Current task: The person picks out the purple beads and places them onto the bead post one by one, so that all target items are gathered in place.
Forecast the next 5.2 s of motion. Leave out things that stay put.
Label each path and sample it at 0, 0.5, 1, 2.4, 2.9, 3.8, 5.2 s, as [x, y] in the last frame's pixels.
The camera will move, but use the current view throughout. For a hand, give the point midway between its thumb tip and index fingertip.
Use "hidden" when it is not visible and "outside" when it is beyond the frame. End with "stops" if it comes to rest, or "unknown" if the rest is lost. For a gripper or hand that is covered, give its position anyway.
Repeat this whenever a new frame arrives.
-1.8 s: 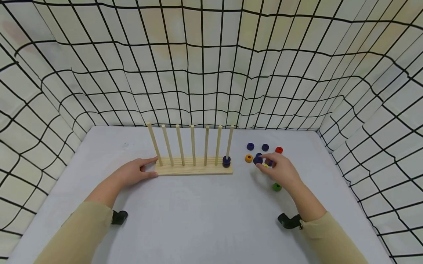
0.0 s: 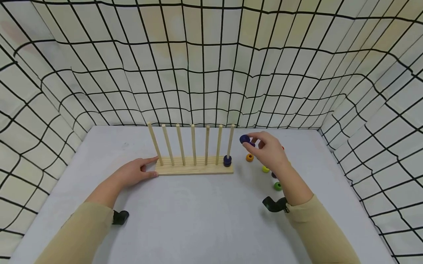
purple bead: [245, 139] [244, 132] [242, 125] [233, 125] [233, 127] [228, 156] [228, 156]
right hand: [236, 140] [236, 133] [233, 127] [224, 127] [224, 127] [229, 128] [253, 141]

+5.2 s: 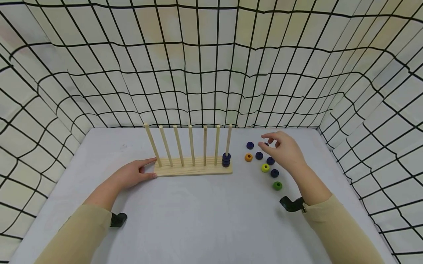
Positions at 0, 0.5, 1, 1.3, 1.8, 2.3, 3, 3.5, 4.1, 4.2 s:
right hand: [251, 141] [259, 151] [262, 159] [265, 164] [266, 172] [266, 174] [266, 175] [267, 173] [265, 169] [265, 168]

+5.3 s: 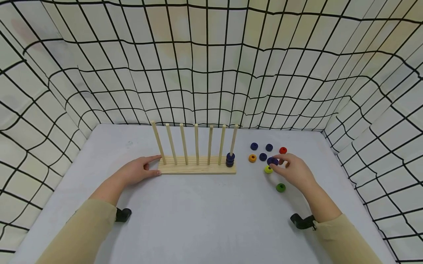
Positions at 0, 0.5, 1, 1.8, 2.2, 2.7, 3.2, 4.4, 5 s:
purple bead: [272, 161] [267, 156] [263, 150] [256, 142] [251, 136] [247, 129] [242, 125] [238, 126] [233, 151]
right hand: [263, 162] [259, 157] [254, 152] [247, 142] [241, 137] [237, 130] [233, 125] [227, 127] [229, 126]

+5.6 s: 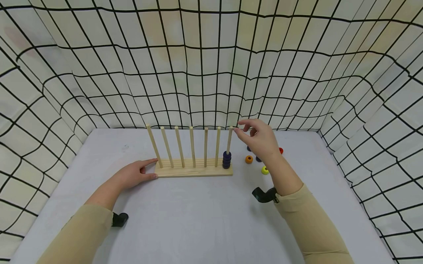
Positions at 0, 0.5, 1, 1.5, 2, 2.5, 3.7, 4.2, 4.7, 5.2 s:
right hand: [228, 127] [231, 128] [236, 131] [242, 136] [250, 142] [257, 148] [264, 161] stops

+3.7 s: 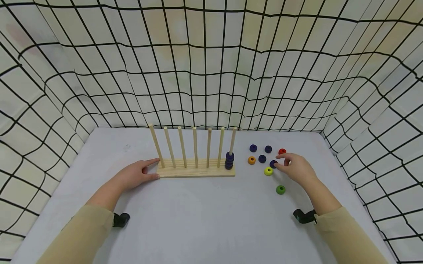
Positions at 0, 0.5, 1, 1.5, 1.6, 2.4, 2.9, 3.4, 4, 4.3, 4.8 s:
purple bead: [274, 164] [274, 164] [274, 164] [273, 163] [273, 164] [275, 160] [273, 159] [271, 155] [267, 150] [264, 146] [261, 141]
right hand: [267, 162] [266, 163] [265, 164] [265, 165] [265, 164] [267, 161] [265, 159] [263, 156] [259, 151] [256, 147] [252, 142]

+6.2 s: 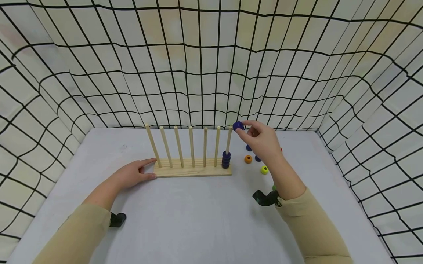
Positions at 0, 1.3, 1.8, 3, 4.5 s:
purple bead: [238, 126] [230, 127] [231, 128] [227, 150] [227, 150]
right hand: [230, 127] [221, 128] [221, 129] [227, 129] [248, 141]

